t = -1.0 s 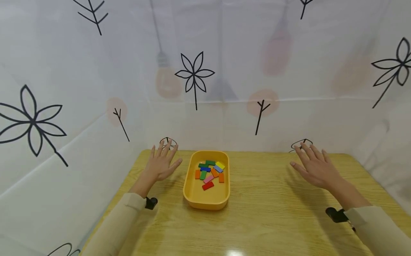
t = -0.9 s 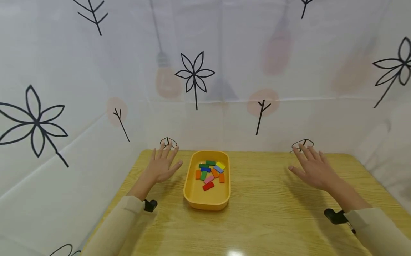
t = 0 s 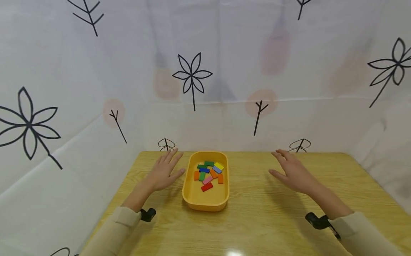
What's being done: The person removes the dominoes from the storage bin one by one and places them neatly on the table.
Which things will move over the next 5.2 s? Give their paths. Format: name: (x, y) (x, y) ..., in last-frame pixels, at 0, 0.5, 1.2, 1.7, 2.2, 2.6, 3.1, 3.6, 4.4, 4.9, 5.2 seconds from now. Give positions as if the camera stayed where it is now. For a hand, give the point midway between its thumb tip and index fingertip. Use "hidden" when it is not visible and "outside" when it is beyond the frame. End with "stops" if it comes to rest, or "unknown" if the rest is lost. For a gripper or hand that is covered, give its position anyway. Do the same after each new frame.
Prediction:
red domino: (207, 187) (207, 187) (207, 187) (207, 187) (207, 187) (204, 187) (204, 188) (208, 186) (215, 181) (223, 178) (229, 174)
left hand: (189, 162) (194, 170) (199, 183) stops
right hand: (277, 162) (257, 168) (230, 176) (216, 180) (208, 191) (209, 190) (209, 189) (210, 190) (218, 186) (226, 182) (233, 178)

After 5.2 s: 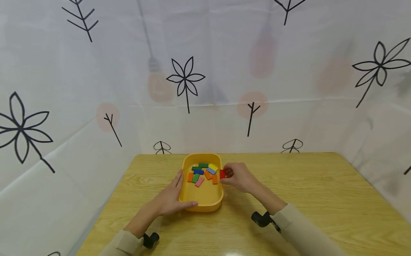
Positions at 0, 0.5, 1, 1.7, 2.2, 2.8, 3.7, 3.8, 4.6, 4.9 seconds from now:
red domino: (222, 174) (233, 167) (229, 166) stops
right hand: (227, 178) (237, 170) (235, 169) (234, 168) (240, 164) (237, 166) (215, 178) (212, 178) (203, 179) (203, 183)

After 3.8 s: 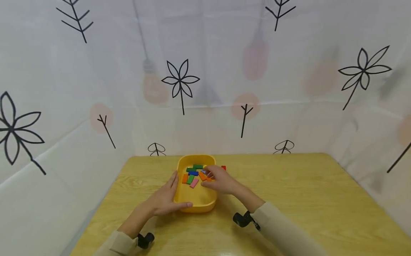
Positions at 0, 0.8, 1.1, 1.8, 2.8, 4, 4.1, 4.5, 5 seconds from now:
pink domino: (194, 183) (194, 183) (194, 182) (193, 182) (194, 180) (202, 175) (203, 175) (212, 175) (223, 171)
right hand: (207, 178) (198, 180) (198, 183) (199, 186) (197, 185) (205, 178) (206, 177) (214, 177) (227, 173)

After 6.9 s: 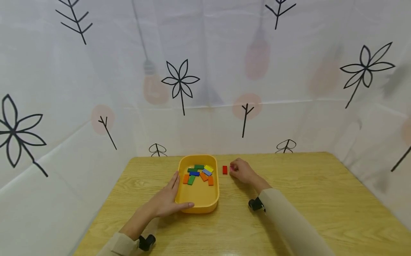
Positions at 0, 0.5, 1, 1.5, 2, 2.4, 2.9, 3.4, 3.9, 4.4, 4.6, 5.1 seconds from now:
right hand: (236, 169) (238, 168) (232, 169) (217, 177) (204, 184) (198, 182) (195, 179) (197, 180) (194, 185) (193, 187) (192, 185) (193, 183)

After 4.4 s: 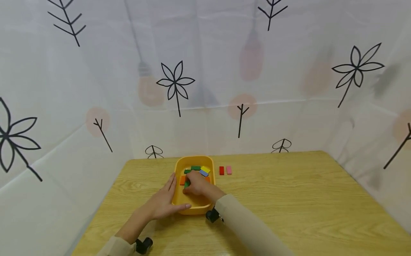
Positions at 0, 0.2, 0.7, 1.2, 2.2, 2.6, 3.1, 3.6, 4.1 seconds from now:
green domino: (187, 184) (188, 182) (187, 181) (195, 182) (215, 179) (226, 174) (237, 169) stops
right hand: (190, 188) (189, 187) (189, 184) (198, 184) (218, 181) (230, 177) (240, 170) stops

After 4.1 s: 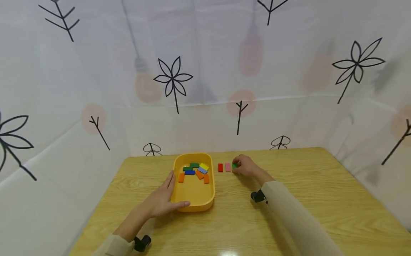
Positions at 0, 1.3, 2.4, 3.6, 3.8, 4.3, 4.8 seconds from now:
right hand: (238, 167) (230, 164) (204, 177) (186, 181) (185, 182) (186, 186) (185, 187)

